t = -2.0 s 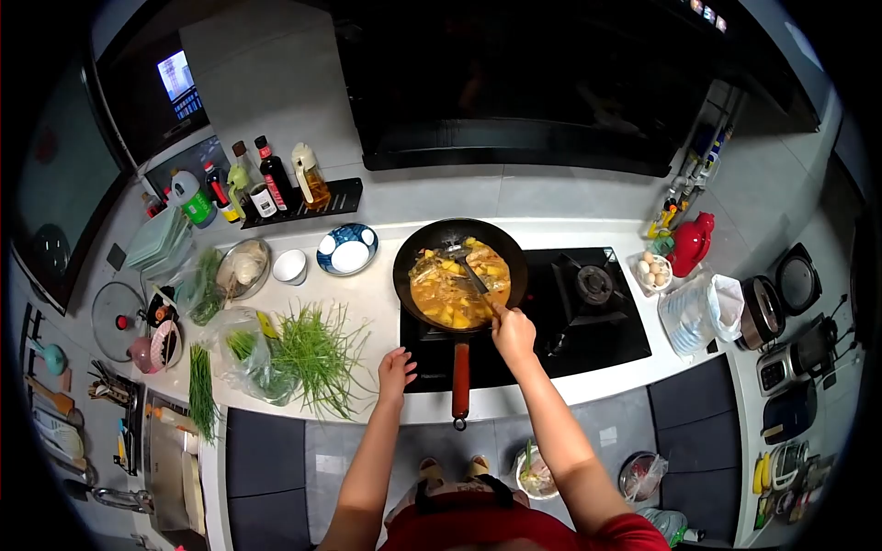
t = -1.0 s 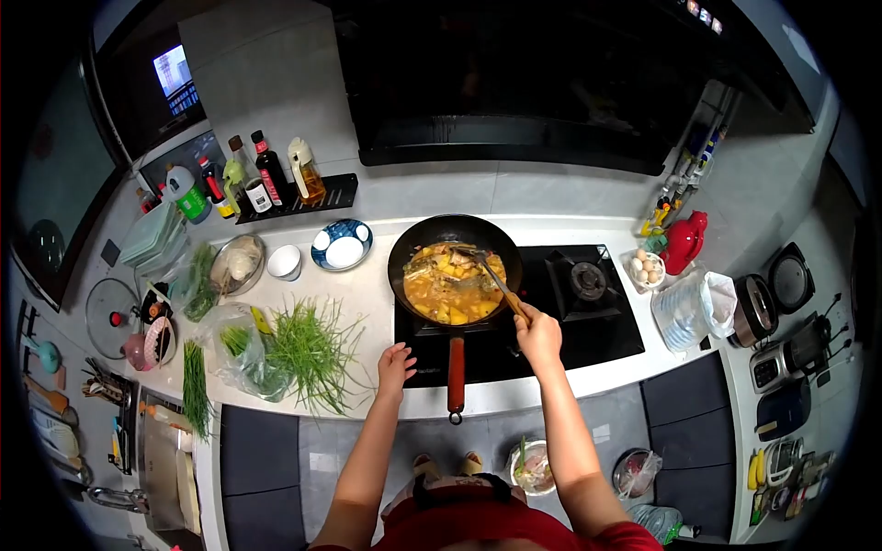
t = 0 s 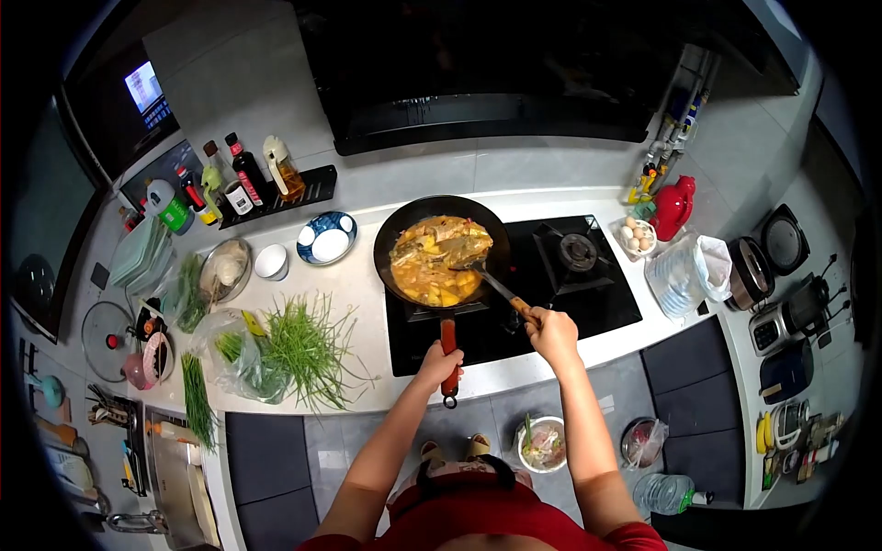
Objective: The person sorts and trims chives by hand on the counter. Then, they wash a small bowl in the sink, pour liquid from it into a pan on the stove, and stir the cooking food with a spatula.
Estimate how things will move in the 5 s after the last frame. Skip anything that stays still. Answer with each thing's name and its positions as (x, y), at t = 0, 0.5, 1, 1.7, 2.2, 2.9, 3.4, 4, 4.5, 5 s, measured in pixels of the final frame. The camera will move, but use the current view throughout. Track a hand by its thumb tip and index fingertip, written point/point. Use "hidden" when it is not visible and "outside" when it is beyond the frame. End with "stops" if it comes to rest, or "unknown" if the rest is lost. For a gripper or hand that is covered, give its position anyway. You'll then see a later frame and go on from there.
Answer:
metal spatula with wooden handle: (500, 289) (467, 268) (477, 292) (461, 245) (454, 273) (486, 316) (475, 304) (489, 307) stops
left hand: (462, 353)/(455, 349) (452, 355)/(445, 349) (451, 355)/(444, 347) (414, 349)/(416, 352) (408, 354)/(412, 356) (417, 351)/(419, 352) (411, 356)/(414, 354) (444, 349)/(445, 351) stops
right hand: (530, 325)/(529, 312) (491, 304)/(490, 292) (511, 326)/(509, 315) (483, 278)/(485, 264) (480, 300)/(478, 287) (546, 343)/(542, 333) (528, 327)/(524, 322) (544, 334)/(540, 333) (540, 333)/(537, 331) (534, 323)/(528, 325)

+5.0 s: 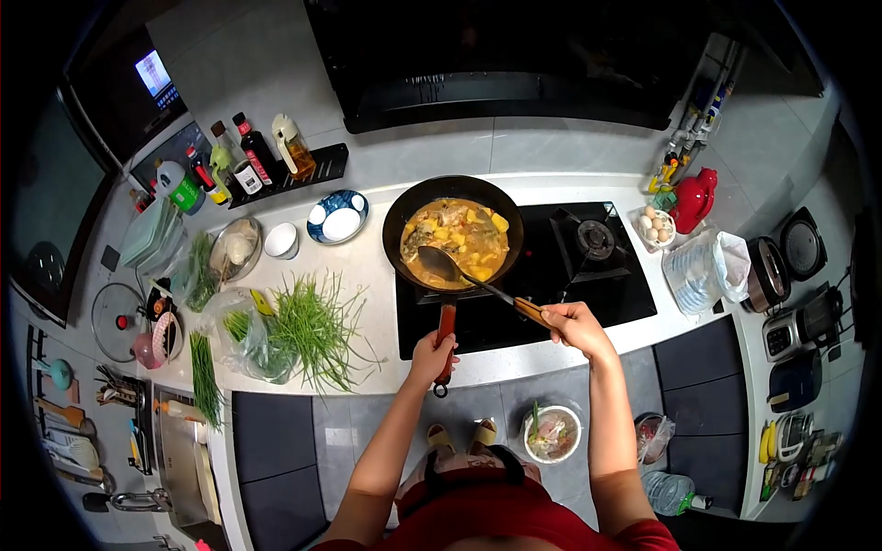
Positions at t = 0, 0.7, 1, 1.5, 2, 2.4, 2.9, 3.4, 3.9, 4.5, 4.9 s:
metal spatula with wooden handle: (493, 291) (484, 281) (511, 286) (499, 299) (519, 290) (507, 297) (521, 286) (538, 268) (530, 268) (523, 270) (525, 274)
right hand: (546, 314)/(539, 315) (522, 311)/(523, 302) (561, 325)/(557, 320) (557, 326)/(551, 318) (566, 323)/(563, 318) (570, 326)/(563, 321) (559, 323)/(564, 319) (598, 267)/(588, 272) (588, 274)/(577, 274) (576, 274)/(567, 276) (577, 280)/(568, 279)

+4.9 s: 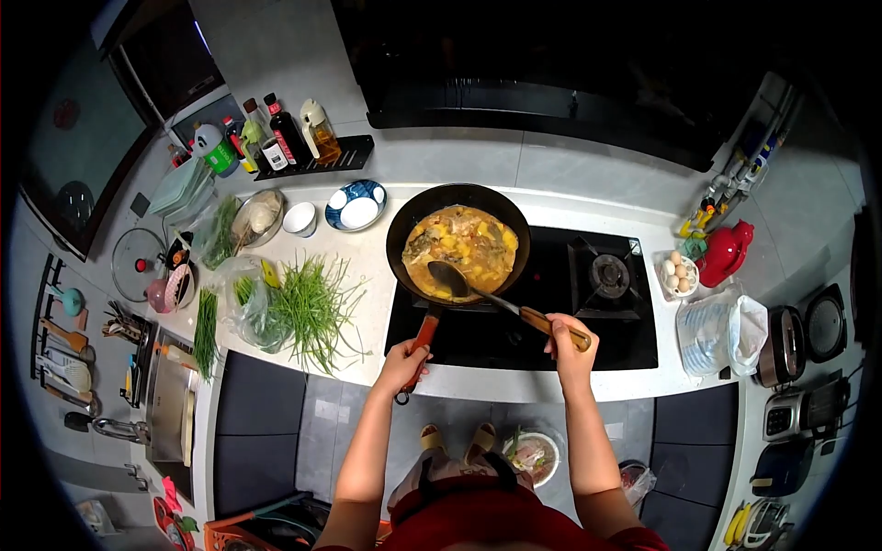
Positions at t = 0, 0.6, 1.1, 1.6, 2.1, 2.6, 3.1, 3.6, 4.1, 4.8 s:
metal spatula with wooden handle: (503, 304) (495, 310) (505, 263) (491, 264) (478, 270) (488, 274) (509, 278) (484, 290) (469, 297) (464, 304)
right hand: (556, 323)/(548, 319) (548, 330)/(540, 324) (547, 292)/(541, 283) (545, 289)/(535, 285) (528, 301)/(521, 296) (535, 312)/(529, 306) (566, 306)/(556, 301) (549, 314)/(537, 311) (527, 321)/(517, 319) (516, 331)/(507, 328)

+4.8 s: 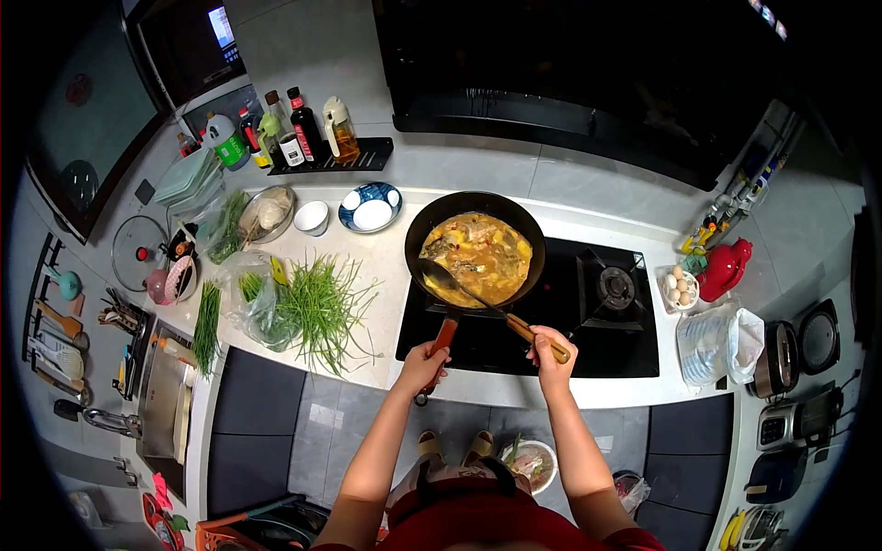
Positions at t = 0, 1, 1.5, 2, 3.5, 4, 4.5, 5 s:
metal spatula with wooden handle: (491, 307) (484, 270) (492, 305) (551, 274) (542, 300) (540, 297) (528, 302) (518, 307)
right hand: (540, 334)/(531, 331) (517, 270)/(511, 270) (529, 328)/(524, 314) (574, 316)/(574, 304) (591, 338)/(582, 326) (584, 332)/(578, 322) (590, 334)/(578, 326) (576, 339)/(565, 330)

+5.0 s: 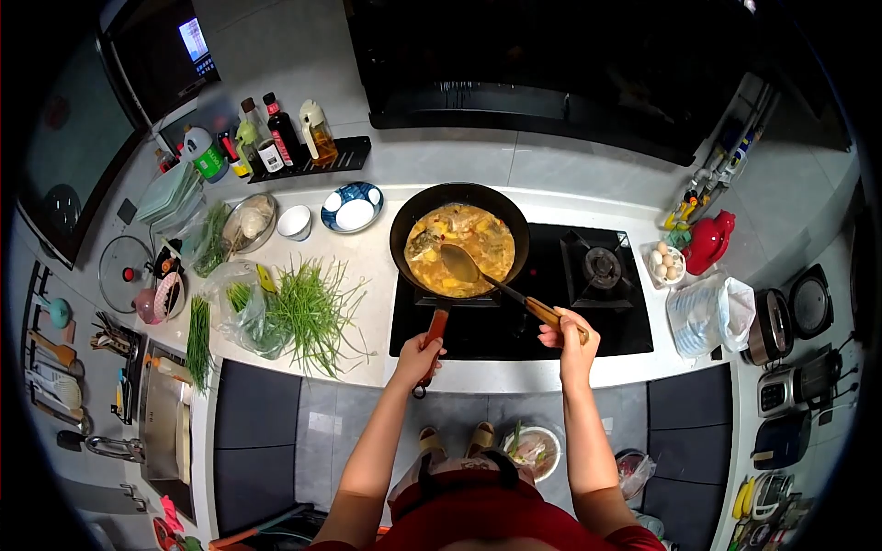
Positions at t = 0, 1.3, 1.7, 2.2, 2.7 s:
metal spatula with wooden handle: (507, 291) (490, 301) (485, 279) (477, 244) (473, 241)
right hand: (568, 317)/(556, 309) (550, 338)/(540, 327) (528, 327)/(526, 311) (498, 283)/(503, 270) (494, 284)/(500, 271)

